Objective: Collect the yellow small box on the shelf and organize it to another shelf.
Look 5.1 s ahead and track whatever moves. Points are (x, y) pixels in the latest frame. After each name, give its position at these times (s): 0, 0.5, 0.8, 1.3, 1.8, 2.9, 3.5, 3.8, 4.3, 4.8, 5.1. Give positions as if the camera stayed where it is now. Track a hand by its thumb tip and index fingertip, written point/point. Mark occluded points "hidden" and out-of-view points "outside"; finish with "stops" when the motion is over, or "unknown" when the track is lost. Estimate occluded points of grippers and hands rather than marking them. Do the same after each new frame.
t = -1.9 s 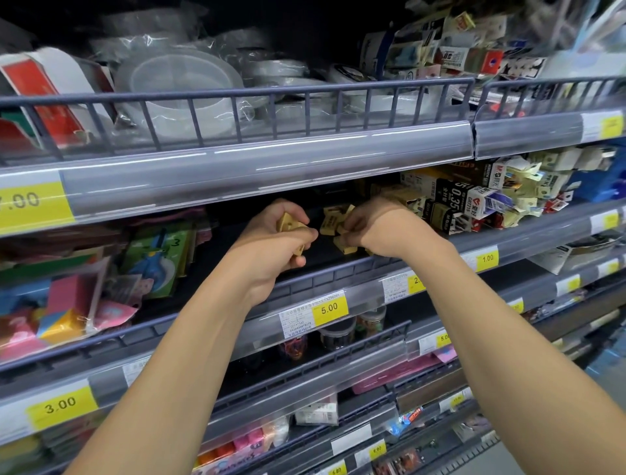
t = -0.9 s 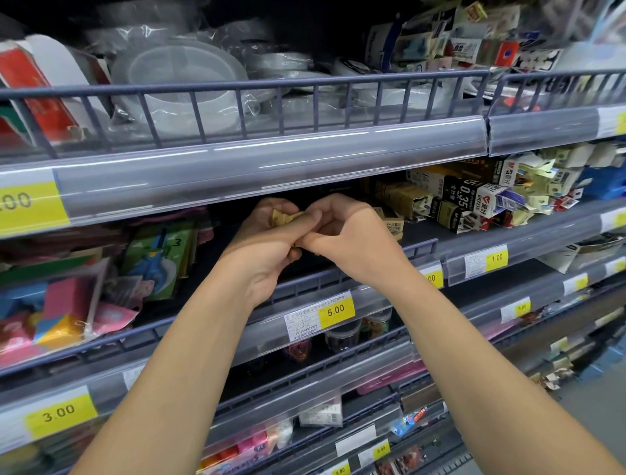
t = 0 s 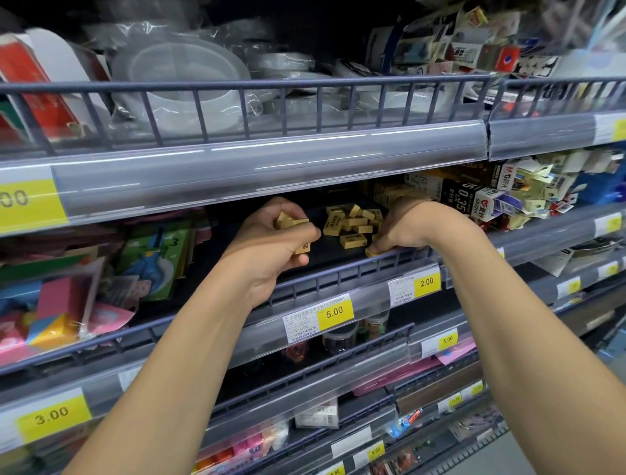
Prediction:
bunch of small yellow erasers: (292, 228) (277, 229) (257, 322) outside outside hidden hidden hidden hidden hidden hidden
small yellow eraser: (372, 252) (346, 226) (350, 299) outside outside outside outside hidden hidden hidden outside
left hand: (320, 231)/(312, 216) (310, 225)/(290, 215) (297, 325)/(273, 311) outside outside unknown
right hand: (366, 250)/(383, 237) (345, 220)/(347, 212) (350, 312)/(343, 287) outside outside outside unknown

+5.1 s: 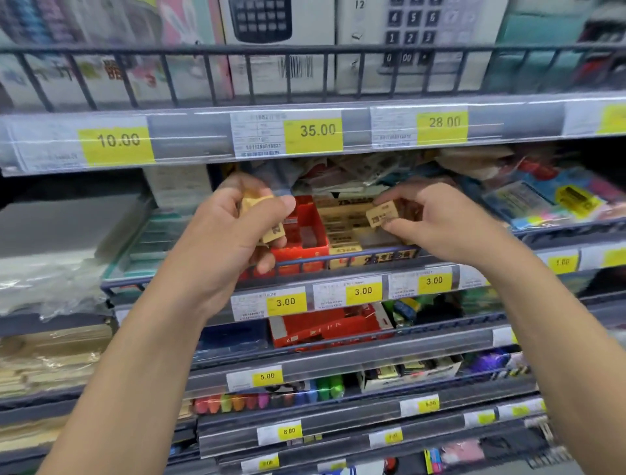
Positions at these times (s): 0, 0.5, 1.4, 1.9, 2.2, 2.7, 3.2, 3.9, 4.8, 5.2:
bunch of small yellow erasers: (262, 215) (260, 212) (269, 213) (289, 219) (277, 212) (273, 207) (265, 203) (282, 211) (276, 214) (282, 217)
small yellow eraser: (381, 214) (370, 225) (370, 239) hidden hidden hidden hidden hidden hidden hidden
small yellow eraser: hidden hidden hidden hidden (318, 213) (337, 211) (375, 234) (373, 242) hidden hidden
left hand: (296, 195)/(273, 195) (290, 197)/(273, 200) (302, 200)/(284, 199) (322, 190)/(314, 200) (326, 216)/(304, 209) (318, 191)/(302, 198) (294, 193)/(292, 185) (304, 176)/(303, 194) (315, 217)/(312, 209) (320, 220)/(324, 207)
right hand: (383, 221)/(376, 206) (370, 232)/(363, 216) (368, 228)/(361, 214) (296, 246)/(294, 197) (299, 241)/(319, 205) (345, 224)/(343, 200) (376, 239)/(376, 226) (371, 238)/(370, 229) (310, 232)/(324, 192) (322, 225)/(327, 195)

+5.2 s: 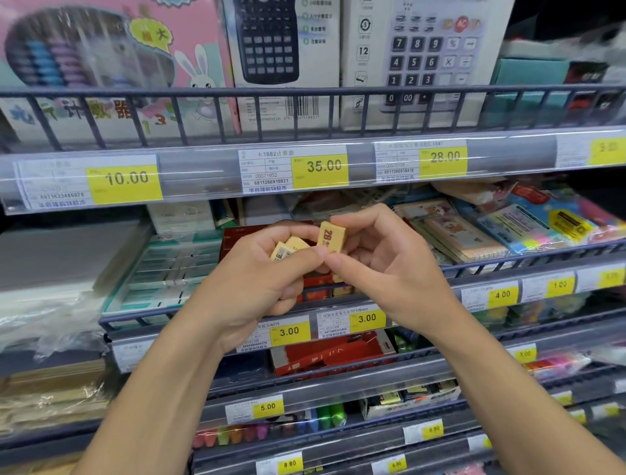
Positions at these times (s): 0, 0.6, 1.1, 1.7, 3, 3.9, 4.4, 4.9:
bunch of small yellow erasers: (288, 249) (278, 241) (281, 236) (294, 240) hidden hidden hidden hidden
small yellow eraser: (332, 239) (387, 247) (382, 272) (376, 274) stops
small yellow eraser: hidden hidden hidden hidden (329, 242) (338, 235) (344, 240) (388, 235)
small yellow eraser: hidden hidden hidden hidden (290, 244) (299, 242) (292, 240) (283, 234)
left hand: (326, 251)/(330, 238) (287, 238)/(305, 216) (297, 232)/(303, 225) (310, 222)/(317, 252) (320, 250)/(324, 247) (329, 247)/(333, 252) (308, 232)/(324, 236) (288, 231)/(303, 222)
right hand: (329, 257)/(332, 226) (390, 237)/(381, 237) (377, 264)/(382, 268) (353, 248)/(355, 237) (341, 245)/(342, 214) (334, 260)/(337, 219) (353, 255)/(348, 234) (389, 232)/(387, 226)

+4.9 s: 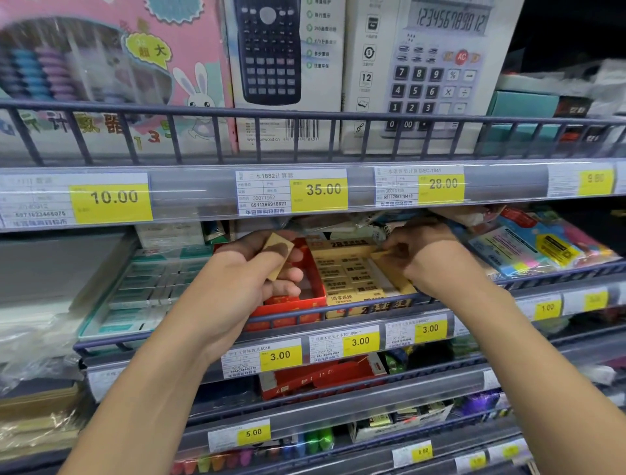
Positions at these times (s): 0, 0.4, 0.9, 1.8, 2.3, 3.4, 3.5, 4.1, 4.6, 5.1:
small yellow eraser: (277, 254) (280, 256) (288, 256) (326, 265) (326, 264) (335, 254) (329, 256) hidden hidden hidden
left hand: (282, 251)/(298, 242) (285, 253)/(299, 244) (293, 256)/(299, 250) (308, 281)/(307, 247) (333, 279)/(311, 262) (298, 299)/(292, 297) (299, 297)/(293, 300) (277, 292)/(286, 282) outside outside
right hand: (383, 253)/(380, 246) (378, 266)/(368, 256) (371, 265)/(365, 255) (335, 285)/(331, 249) (336, 262)/(324, 241) (337, 257)/(333, 242) (331, 258)/(327, 243) (331, 248)/(324, 238) outside outside

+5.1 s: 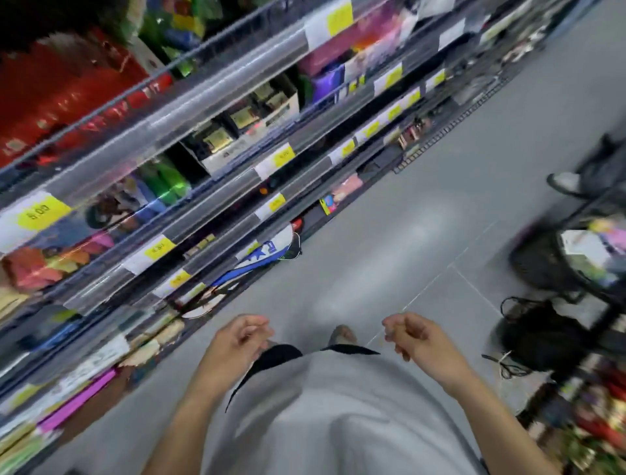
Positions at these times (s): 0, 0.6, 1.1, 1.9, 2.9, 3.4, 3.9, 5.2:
left hand: (264, 332)/(269, 327) (396, 228)/(388, 227) (476, 104)/(482, 102) outside outside outside outside outside
right hand: (388, 330)/(382, 328) (503, 235)/(498, 227) (571, 169)/(565, 164) outside outside outside outside outside

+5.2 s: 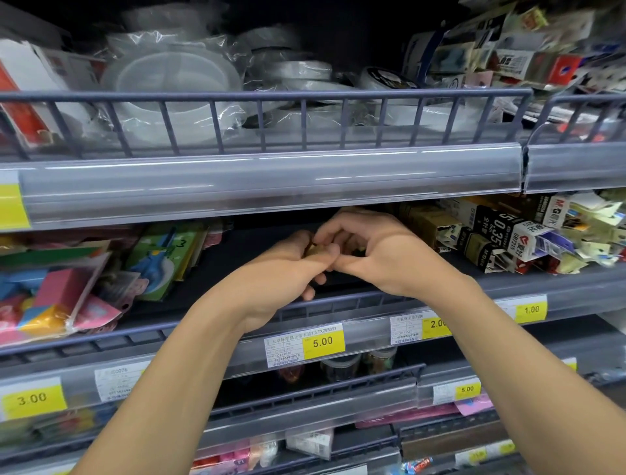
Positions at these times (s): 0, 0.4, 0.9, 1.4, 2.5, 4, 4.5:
bunch of small yellow erasers: (313, 251) (307, 247) (307, 250) (303, 250) (305, 243) (300, 250) (295, 242)
small yellow eraser: hidden hidden (382, 252) (310, 249) (349, 242) hidden hidden
small yellow eraser: hidden (400, 265) hidden hidden hidden (387, 252) (329, 241)
left hand: (337, 246)/(335, 250) (317, 250)/(328, 251) (322, 265)/(327, 248) (335, 257)/(324, 244) (330, 241)/(331, 228) (332, 243)/(331, 244) (335, 245)/(320, 236)
right hand: (326, 261)/(316, 244) (392, 247)/(380, 236) (380, 252)/(372, 236) (310, 248)/(326, 248) (354, 246)/(352, 233) (370, 270)/(367, 258) (318, 268)/(320, 231)

